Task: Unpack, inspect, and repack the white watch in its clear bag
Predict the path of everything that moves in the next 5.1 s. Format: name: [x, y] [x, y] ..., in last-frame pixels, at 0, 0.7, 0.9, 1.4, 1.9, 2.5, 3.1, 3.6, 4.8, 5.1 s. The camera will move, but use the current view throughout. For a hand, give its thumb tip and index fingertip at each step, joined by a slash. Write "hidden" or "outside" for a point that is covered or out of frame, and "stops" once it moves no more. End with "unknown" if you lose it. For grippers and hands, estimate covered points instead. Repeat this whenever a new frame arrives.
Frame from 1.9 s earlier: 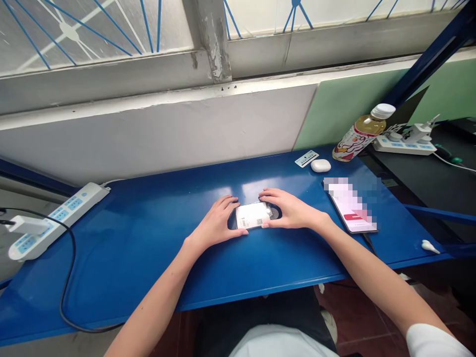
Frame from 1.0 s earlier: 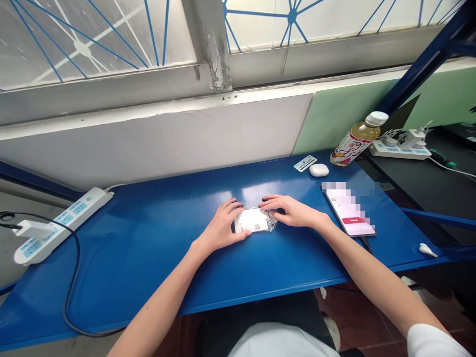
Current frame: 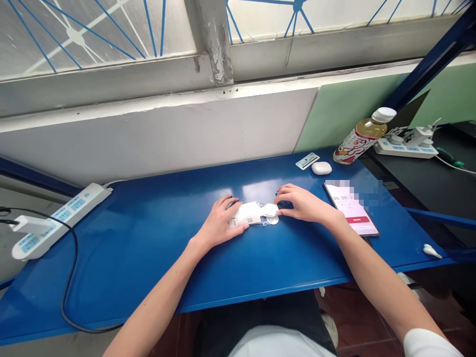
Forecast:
white wristwatch: [268, 209] [277, 197] [287, 186] [291, 189] [249, 196] [246, 195] [252, 187] [251, 202] [262, 195] [255, 202]
clear plastic bag with white card: [249, 214] [248, 216] [250, 216] [248, 218] [238, 218] stops
left hand: [245, 226]/[244, 205] [245, 227]/[244, 208] [245, 229]/[244, 207] [250, 231]/[245, 199] [251, 221]/[261, 230] [256, 218]/[272, 230] [256, 221]/[265, 222] [257, 224]/[274, 230] [246, 221]/[260, 208] [255, 228]/[262, 218]
right hand: [276, 213]/[274, 208] [278, 198]/[275, 195] [284, 186]/[289, 183] [292, 177]/[284, 189] [252, 186]/[242, 193] [252, 187]/[231, 193] [257, 182]/[242, 186] [252, 189]/[240, 191] [263, 188]/[263, 185] [244, 208]/[250, 200]

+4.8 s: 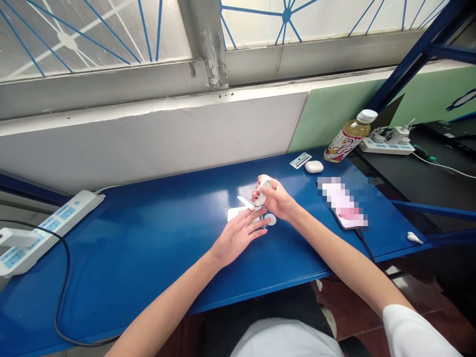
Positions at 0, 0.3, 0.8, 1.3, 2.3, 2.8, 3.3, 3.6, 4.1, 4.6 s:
white wristwatch: [261, 193] [255, 200] [251, 206] [252, 203] [252, 210] [266, 208] [264, 211] [259, 211] [256, 210] hidden
clear plastic bag with white card: [239, 214] [239, 214] [239, 214] [239, 214] [256, 222] [254, 215] stops
left hand: [247, 219]/[260, 206] [257, 226]/[262, 216] [262, 224]/[268, 224] [259, 221]/[265, 223] [241, 218]/[249, 202] [254, 225]/[250, 205] stops
right hand: [262, 187]/[261, 184] [245, 207]/[250, 199] [251, 189]/[234, 198] [256, 181]/[246, 195] [266, 217]/[253, 209] [280, 214]/[273, 211] [274, 217]/[266, 211] [270, 215]/[261, 213] [267, 216]/[260, 215] [267, 227]/[257, 222]

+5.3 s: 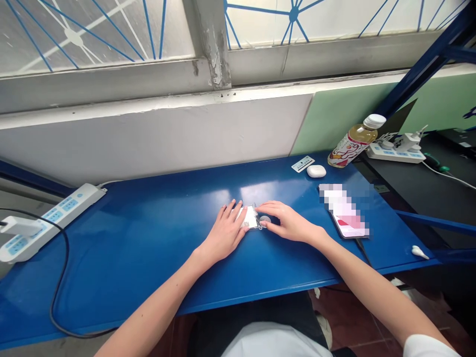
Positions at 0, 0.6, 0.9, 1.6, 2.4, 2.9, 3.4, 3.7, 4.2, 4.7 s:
right hand: [262, 223]/[252, 213] [261, 226]/[251, 219] [260, 226]/[253, 225] [255, 227]/[250, 218] [268, 208]/[255, 203] [258, 224]/[252, 221] [262, 224]/[256, 226] [256, 226]/[255, 229] [260, 219]/[252, 220] [263, 212]/[260, 211]

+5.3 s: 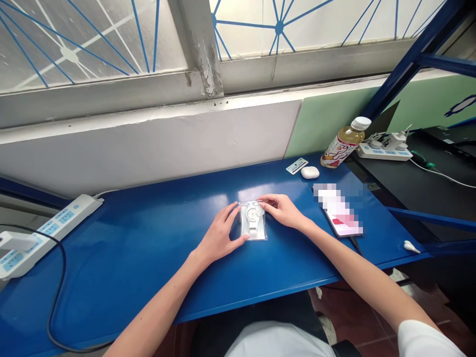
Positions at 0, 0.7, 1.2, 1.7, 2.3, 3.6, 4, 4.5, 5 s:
left hand: [245, 234]/[243, 206] [236, 220]/[240, 216] [237, 217]/[238, 214] [234, 217]/[234, 217] [248, 239]/[242, 205] unknown
right hand: [260, 204]/[255, 203] [260, 235]/[250, 208] stops

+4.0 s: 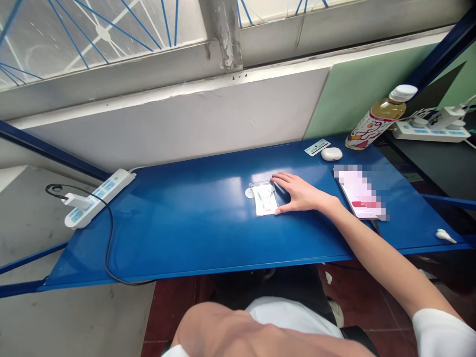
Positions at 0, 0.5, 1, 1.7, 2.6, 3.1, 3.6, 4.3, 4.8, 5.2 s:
right hand: [277, 214]/[269, 178] [277, 214]/[270, 179] [277, 213]/[269, 179] [273, 204]/[269, 191] [275, 198]/[266, 187] [276, 185]/[267, 178] [274, 205]/[271, 178] [277, 206]/[273, 178] [268, 196]/[264, 181] [273, 191]/[264, 184]

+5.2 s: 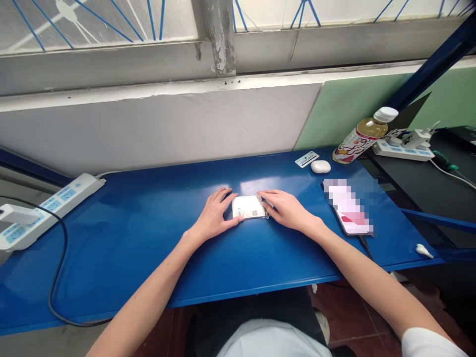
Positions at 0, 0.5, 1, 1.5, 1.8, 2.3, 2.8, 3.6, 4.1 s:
white wristwatch: hidden hidden hidden hidden hidden [265, 203] [270, 204] [275, 188] [282, 177]
left hand: [242, 218]/[239, 196] [242, 219]/[240, 198] [240, 219]/[237, 197] [243, 220]/[240, 199] [243, 219]/[240, 198] [242, 218]/[239, 196] [243, 219]/[240, 197] [240, 215]/[237, 198] [242, 215]/[236, 186]
right hand: [265, 205]/[255, 197] [270, 205]/[254, 202] [270, 207]/[264, 208] [264, 214]/[257, 203] [262, 212]/[258, 206] [273, 208]/[269, 201] [269, 212]/[265, 204] [280, 190]/[274, 187] [285, 182]/[276, 175]

